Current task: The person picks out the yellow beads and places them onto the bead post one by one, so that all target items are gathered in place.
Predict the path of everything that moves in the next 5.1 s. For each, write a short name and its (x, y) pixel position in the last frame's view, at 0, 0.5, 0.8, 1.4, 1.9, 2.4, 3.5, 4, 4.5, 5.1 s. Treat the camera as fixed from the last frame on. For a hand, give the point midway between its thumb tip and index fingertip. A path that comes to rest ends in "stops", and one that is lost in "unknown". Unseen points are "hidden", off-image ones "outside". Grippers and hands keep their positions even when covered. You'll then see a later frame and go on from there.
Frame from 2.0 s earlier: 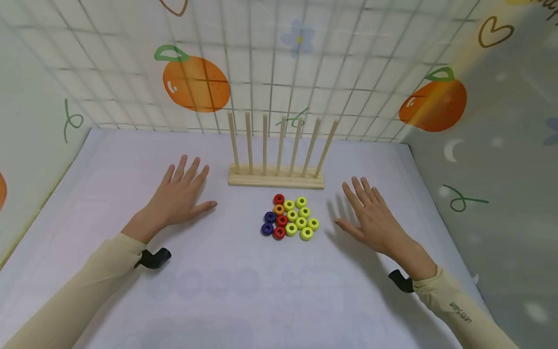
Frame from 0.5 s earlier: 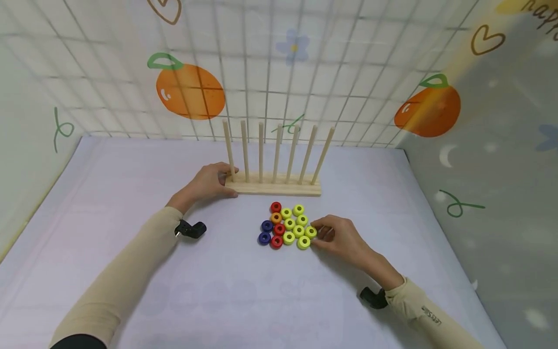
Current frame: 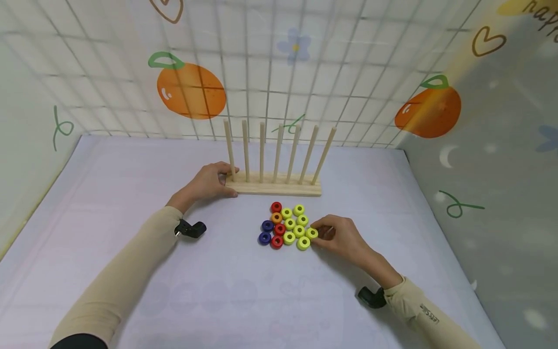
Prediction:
yellow bead: (312, 234) (313, 233) (316, 233) (329, 216) (333, 200) (339, 179) (340, 129) (335, 127) (313, 182) (313, 182)
right hand: (309, 235) (310, 235) (315, 233) (327, 217) (331, 202) (337, 181) (338, 131) (333, 128) (335, 132) (345, 150)

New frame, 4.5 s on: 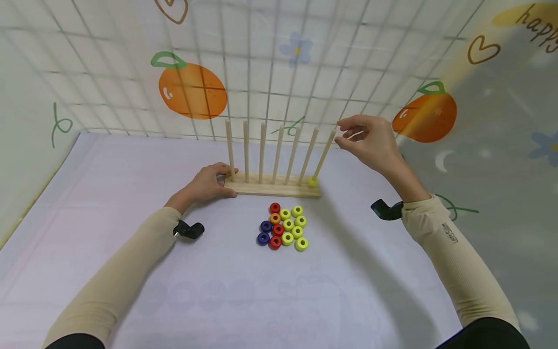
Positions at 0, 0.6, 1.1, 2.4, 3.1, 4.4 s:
yellow bead: (297, 210) (297, 210) (297, 210) (296, 210) (297, 211) (324, 197)
right hand: (335, 134) (344, 152) (327, 184) (299, 212) (294, 213) (322, 197)

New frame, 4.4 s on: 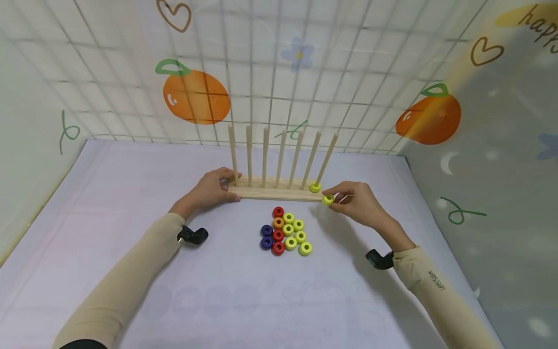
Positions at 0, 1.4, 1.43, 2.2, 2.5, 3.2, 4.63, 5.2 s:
yellow bead: (328, 200) (354, 145) (354, 145) (341, 134) (338, 135) (317, 184) stops
right hand: (325, 201) (350, 147) (350, 146) (336, 135) (334, 136) (343, 145) (329, 223) (310, 244)

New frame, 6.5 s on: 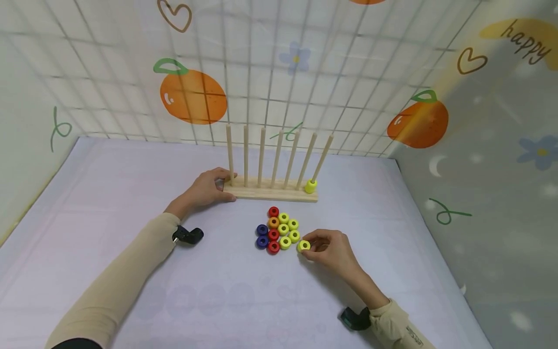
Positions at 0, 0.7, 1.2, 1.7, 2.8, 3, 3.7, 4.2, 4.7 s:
yellow bead: (303, 246) (316, 239) (328, 227) (334, 214) (342, 169) (343, 161) (340, 135) (334, 135) (334, 136)
right hand: (300, 247) (314, 239) (323, 227) (332, 213) (339, 170) (340, 161) (337, 137) (330, 135) (330, 136)

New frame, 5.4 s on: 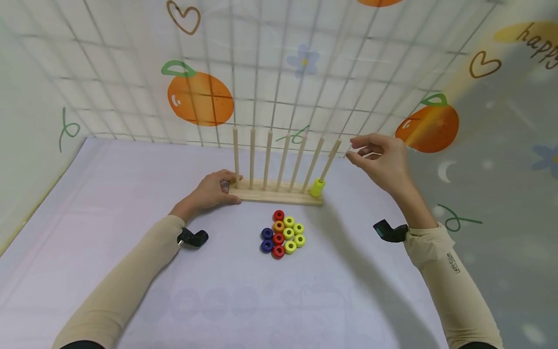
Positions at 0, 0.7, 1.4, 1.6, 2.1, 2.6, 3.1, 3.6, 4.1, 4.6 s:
yellow bead: (298, 229) (298, 229) (298, 229) (298, 229) (299, 228) (298, 229) (300, 228) (309, 226) (323, 217) (336, 205)
right hand: (347, 150) (341, 188) (316, 221) (310, 226) (299, 230) (294, 230) (296, 230) (306, 226) (320, 217) (332, 207)

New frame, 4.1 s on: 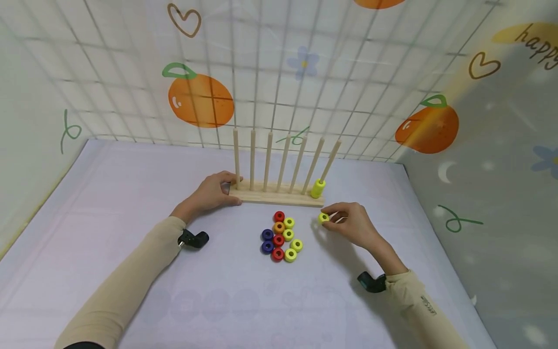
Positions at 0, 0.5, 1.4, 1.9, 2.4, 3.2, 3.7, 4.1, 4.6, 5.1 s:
yellow bead: (323, 218) (336, 206) (348, 178) (350, 158) (348, 143) (340, 141) (321, 179) stops
right hand: (320, 218) (332, 207) (345, 179) (347, 159) (346, 143) (337, 141) (338, 143) (341, 148) (343, 170) (334, 196)

